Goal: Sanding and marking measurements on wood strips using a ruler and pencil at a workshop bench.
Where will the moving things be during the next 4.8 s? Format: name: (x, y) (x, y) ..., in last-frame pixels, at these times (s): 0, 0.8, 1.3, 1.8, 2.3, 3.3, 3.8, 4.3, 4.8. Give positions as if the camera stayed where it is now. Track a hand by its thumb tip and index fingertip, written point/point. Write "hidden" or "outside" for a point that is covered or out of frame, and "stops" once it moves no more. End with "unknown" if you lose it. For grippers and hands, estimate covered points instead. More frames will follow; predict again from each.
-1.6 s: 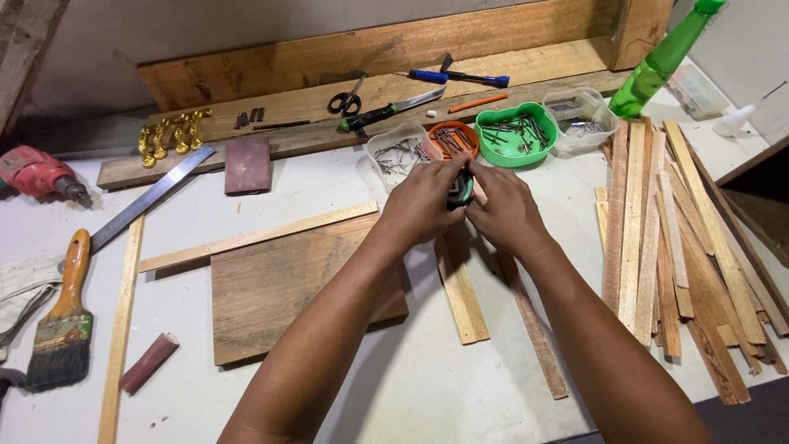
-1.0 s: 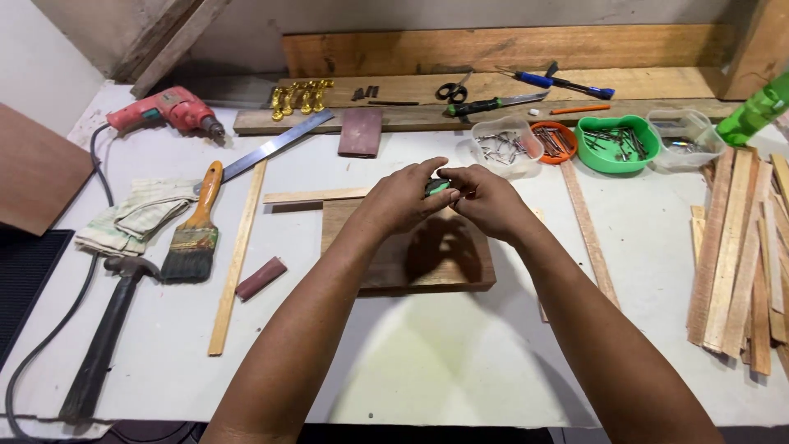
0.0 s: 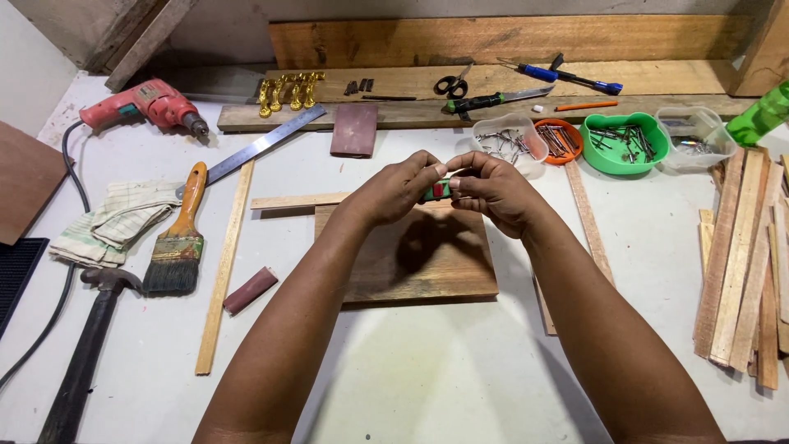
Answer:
green and black tape measure: (435, 191) (403, 197) (396, 195) (391, 199) (392, 197) (383, 197) stops
left hand: (442, 166)/(437, 173) (417, 187)/(412, 193) (406, 198)/(402, 191) (409, 218)/(389, 198) (410, 208)/(391, 195) (546, 186)/(540, 173) (604, 98)/(594, 95) (594, 86)/(583, 82) (577, 83)/(576, 88)
right hand: (455, 178)/(452, 168) (485, 172)/(481, 165) (479, 177)/(477, 172) (468, 200)/(461, 190) (462, 206)/(461, 193) (559, 188)/(561, 173) (617, 105)/(626, 91) (614, 80)/(613, 69) (604, 84)/(608, 80)

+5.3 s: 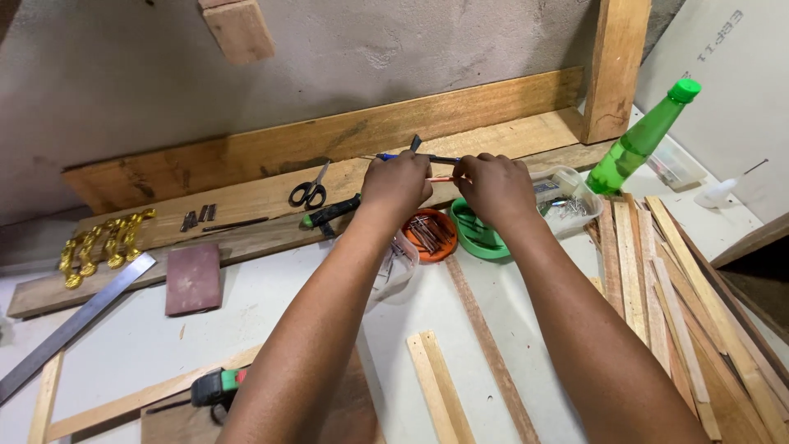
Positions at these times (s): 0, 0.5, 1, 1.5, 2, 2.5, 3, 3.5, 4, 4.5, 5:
green and black tape measure: (216, 388) (227, 382) (237, 376) (254, 347) (258, 332) (264, 332) stops
orange pencil: (440, 179) (383, 235) (330, 274) (337, 259) (341, 258) (327, 300) (332, 288) (327, 295) (328, 273) (326, 296) (326, 302)
left hand: (423, 184)/(421, 174) (336, 262)/(334, 255) (218, 440)/(215, 344) (219, 411)/(225, 372) (228, 381)/(236, 348) (237, 384)/(247, 344) (246, 382)/(241, 335) (245, 385)/(246, 336) stops
right hand: (462, 185)/(461, 178) (396, 277)/(397, 264) (330, 346)/(338, 329) (326, 327)/(337, 318) (330, 322)/(337, 316) (327, 341)/(334, 330) (332, 338)/(338, 327) (323, 341)/(330, 328) (279, 343)/(286, 333) (274, 362)/(280, 351) (269, 368)/(270, 361)

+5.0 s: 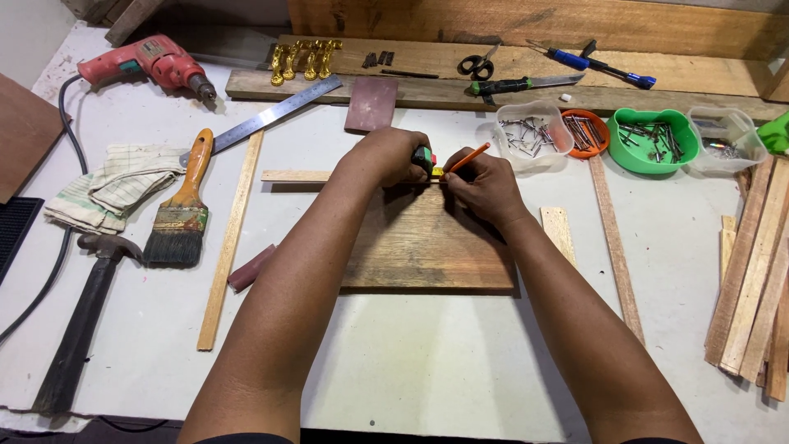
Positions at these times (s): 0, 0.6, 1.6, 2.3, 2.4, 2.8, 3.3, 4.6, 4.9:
green and black tape measure: (422, 160) (419, 160) (378, 167) (391, 165) (392, 166) (391, 167) (391, 166) (397, 170) (397, 170)
orange pencil: (467, 159) (490, 135) (456, 162) (472, 166) (469, 168) (467, 172) (466, 171) (451, 146) (450, 181)
thin pale wood strip: (324, 176) (324, 176) (395, 189) (409, 186) stops
left hand: (421, 181)/(427, 153) (422, 180)/(426, 152) (381, 191)/(384, 157) (393, 189)/(397, 158) stops
right hand: (446, 175)/(447, 170) (465, 157)/(464, 157) (463, 184)/(469, 162) (482, 190)/(486, 173) (474, 190)/(480, 169) (475, 189)/(474, 171) (472, 187)/(474, 173) (427, 171)/(425, 182) (420, 189)/(425, 185)

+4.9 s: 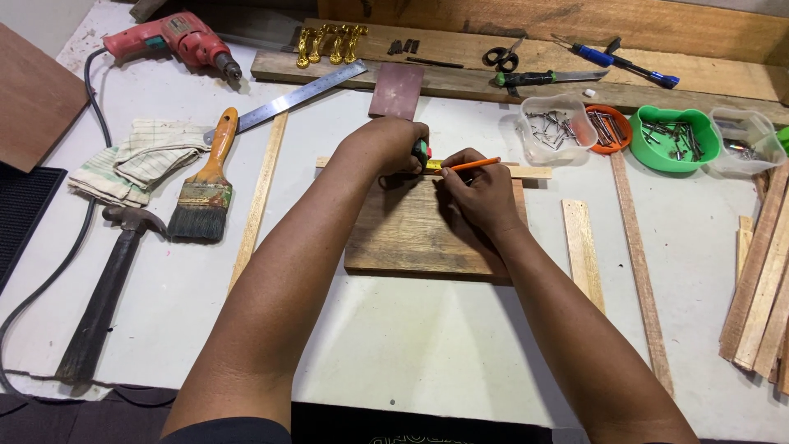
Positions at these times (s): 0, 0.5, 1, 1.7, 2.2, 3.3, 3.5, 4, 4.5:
green and black tape measure: (419, 153) (421, 152) (414, 148) (382, 148) (394, 152) (399, 154) (401, 154) (402, 153) (366, 145)
orange pencil: (471, 165) (461, 174) (497, 153) (484, 169) (496, 173) (448, 180) (444, 183) (455, 177) (458, 165)
thin pale wood strip: (432, 171) (432, 171) (432, 171) (448, 173) (466, 175) (483, 173) stops
left hand: (415, 174)/(422, 145) (416, 173)/(424, 144) (410, 168)/(419, 141) (383, 170)/(386, 137) (393, 175)/(397, 142) (393, 175)/(402, 144) (395, 175)/(403, 143) (396, 176)/(403, 144) (368, 168)/(373, 135)
right hand: (442, 171)/(446, 169) (440, 178)/(441, 169) (469, 150)/(466, 146) (472, 174)/(474, 158) (478, 179)/(484, 163) (425, 181)/(433, 173) (421, 183)/(430, 176) (428, 182)/(435, 179) (446, 152)/(441, 142)

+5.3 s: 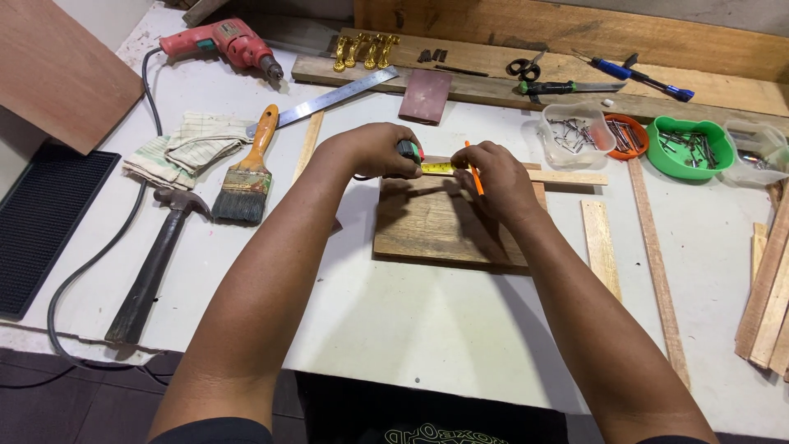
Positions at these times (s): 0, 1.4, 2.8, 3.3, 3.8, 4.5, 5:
green and black tape measure: (408, 152) (416, 159) (347, 148) (337, 162) (332, 167) stops
orange pencil: (473, 169) (482, 163) (357, 151) (346, 158) (441, 126) (471, 114) (486, 115)
thin pale wood strip: (533, 178) (533, 178) (533, 178) (533, 178) (533, 178) (533, 178) (474, 157)
left hand: (420, 178)/(416, 154) (433, 149)/(427, 147) (354, 161)/(343, 133) (343, 179)/(338, 144) (426, 134)/(427, 130) (452, 114)/(453, 118) (460, 171)/(452, 145)
right hand: (454, 174)/(457, 162) (457, 165)/(461, 152) (364, 144)/(355, 131) (360, 161)/(349, 147) (456, 133)/(453, 127) (485, 113)/(484, 114) (478, 155)/(472, 141)

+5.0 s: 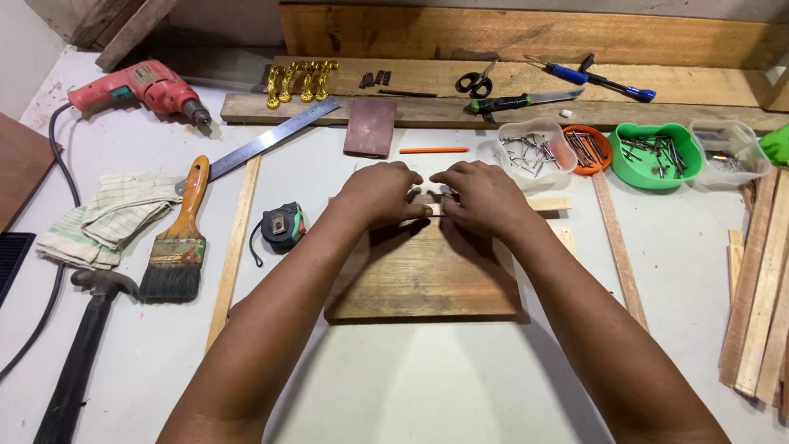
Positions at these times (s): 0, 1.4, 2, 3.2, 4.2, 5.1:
thin pale wood strip: (436, 208) (445, 212) (443, 208) (449, 199) (421, 205) (417, 199)
square brown wooden board: (424, 263) (424, 263) (424, 263) (451, 258) stops
left hand: (426, 217)/(416, 186) (426, 221)/(428, 194) (437, 211)/(434, 202) (445, 206)/(439, 195) (421, 217)/(415, 193) (249, 155)/(248, 136)
right hand: (445, 197)/(437, 180) (448, 217)/(449, 203) (467, 233)/(467, 203) (470, 222)/(472, 194) (426, 223)/(427, 193) (265, 145)/(250, 125)

